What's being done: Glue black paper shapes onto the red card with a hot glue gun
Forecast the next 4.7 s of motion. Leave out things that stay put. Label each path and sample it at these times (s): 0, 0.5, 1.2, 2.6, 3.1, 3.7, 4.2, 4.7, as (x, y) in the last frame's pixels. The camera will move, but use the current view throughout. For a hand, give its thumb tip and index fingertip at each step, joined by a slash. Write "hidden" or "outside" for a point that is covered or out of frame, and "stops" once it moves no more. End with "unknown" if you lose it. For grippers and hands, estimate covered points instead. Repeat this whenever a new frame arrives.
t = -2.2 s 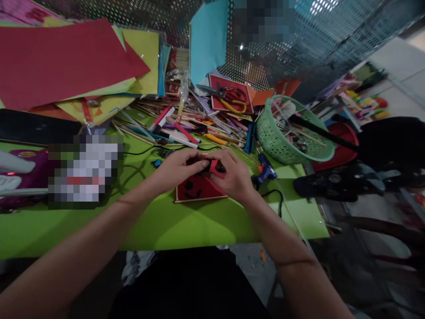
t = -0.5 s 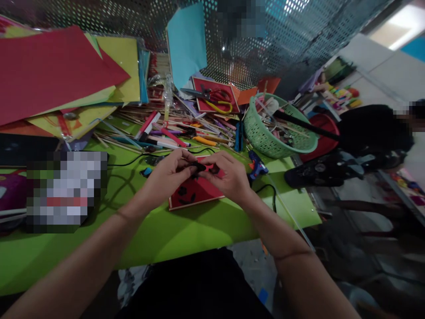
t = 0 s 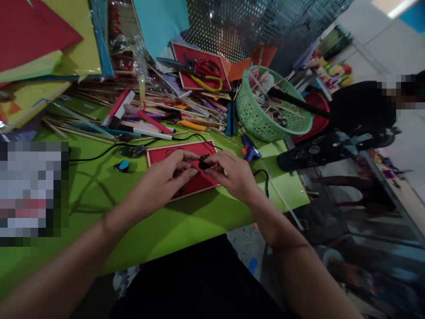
blue hot glue gun: (250, 148) (250, 148) (250, 148) (250, 148) (250, 148) (253, 153) (278, 156) (255, 135)
black paper petal shape: (203, 162) (210, 169) (207, 169) (206, 161) (190, 162) (181, 157) (180, 157) (174, 152)
left hand: (197, 169)/(197, 160) (182, 158)/(185, 149) (181, 157)/(182, 148) (192, 162)/(196, 158) (193, 162)/(192, 161) (185, 158)/(186, 153) (183, 157)/(186, 147) (181, 156)/(183, 143)
right hand: (206, 170)/(205, 165) (211, 173)/(209, 170) (218, 169)/(217, 167) (213, 164)/(212, 169) (233, 156)/(230, 162) (251, 157)/(257, 162) (281, 168)/(274, 166) (248, 144)/(245, 142)

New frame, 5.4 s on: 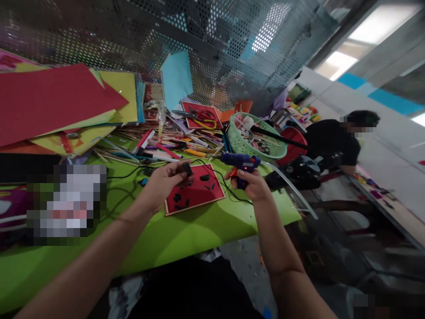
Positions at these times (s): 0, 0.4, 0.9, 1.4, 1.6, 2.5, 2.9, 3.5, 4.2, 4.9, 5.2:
blue hot glue gun: (240, 163) (226, 160) (222, 168) (222, 167) (221, 168) (219, 169) (219, 169) (218, 169) (217, 171) stops
right hand: (236, 170)/(232, 173) (224, 169)/(218, 173) (217, 177)/(213, 182) (219, 176)/(213, 181) (217, 177)/(212, 181) (213, 178)/(213, 183) (212, 178)/(213, 182) (212, 178)/(211, 181) (211, 181)/(209, 182) stops

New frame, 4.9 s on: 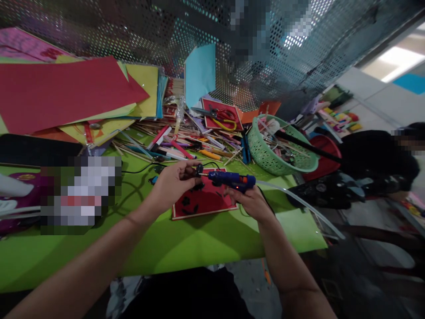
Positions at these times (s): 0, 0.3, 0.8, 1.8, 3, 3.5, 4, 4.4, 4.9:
blue hot glue gun: (233, 180) (232, 181) (234, 179) (235, 177) (234, 178) (265, 170) (271, 181) (258, 179) (259, 182)
black paper petal shape: (199, 169) (199, 168) (200, 168) (200, 171) (200, 170) (200, 168) (207, 174) (208, 176) (212, 181)
left hand: (204, 180)/(202, 164) (204, 179)/(202, 162) (204, 180)/(203, 163) (204, 181)/(203, 165) (205, 180)/(203, 163) (207, 180)/(202, 163) (213, 187)/(209, 168) (213, 188)/(210, 169) (216, 193)/(214, 176)
right hand: (225, 190)/(220, 185) (224, 192)/(219, 185) (225, 190)/(222, 189) (226, 188)/(224, 190) (225, 189)/(225, 193) (261, 179)/(251, 182) (267, 179)/(262, 185) (260, 182)/(259, 186) (249, 195)/(251, 194)

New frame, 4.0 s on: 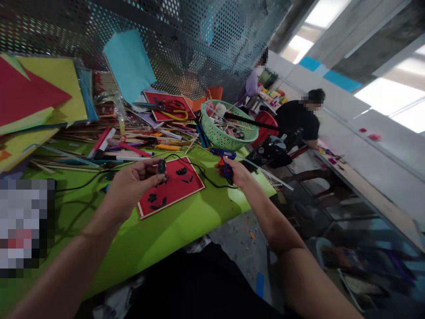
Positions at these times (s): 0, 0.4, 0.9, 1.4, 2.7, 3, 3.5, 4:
blue hot glue gun: (225, 158) (216, 159) stops
black paper petal shape: (161, 167) (163, 168) (167, 171) (171, 173) stops
left hand: (169, 176)/(163, 161) (169, 177)/(165, 162) (172, 180)/(170, 167) stops
right hand: (222, 157)/(220, 163) (218, 161)/(218, 165) (205, 174)/(205, 172) (176, 176)/(176, 173) (179, 174)/(176, 173) (179, 173)/(175, 173) (180, 173)/(173, 172) (177, 173)/(172, 171)

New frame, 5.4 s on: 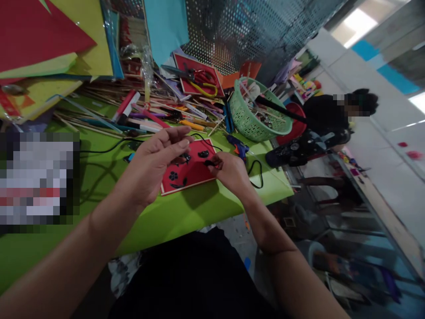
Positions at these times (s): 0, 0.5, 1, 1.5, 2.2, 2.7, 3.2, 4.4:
left hand: (190, 141)/(190, 131) (190, 143)/(191, 132) (190, 144)/(191, 133) (189, 141)/(190, 131) (186, 143)/(187, 132) (165, 126)/(166, 116) (169, 125)/(167, 119) (173, 136)/(174, 126)
right hand: (212, 167)/(211, 163) (209, 167)/(208, 163) (207, 168)/(208, 163) (224, 167)/(213, 164) (215, 173)/(206, 167) (215, 170)/(205, 163) (213, 168)/(204, 158) (253, 112)/(255, 111)

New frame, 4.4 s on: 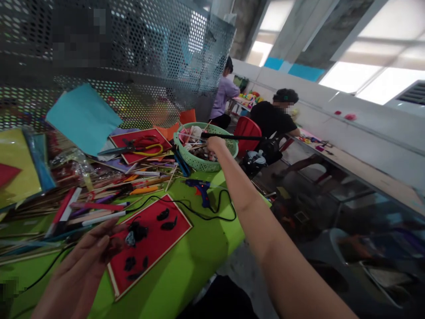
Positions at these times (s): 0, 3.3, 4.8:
left hand: (109, 237)/(112, 221) (100, 241)/(102, 225) (117, 239)/(117, 221)
right hand: (204, 151)/(206, 148) (209, 160)/(207, 155) (121, 223)/(113, 220)

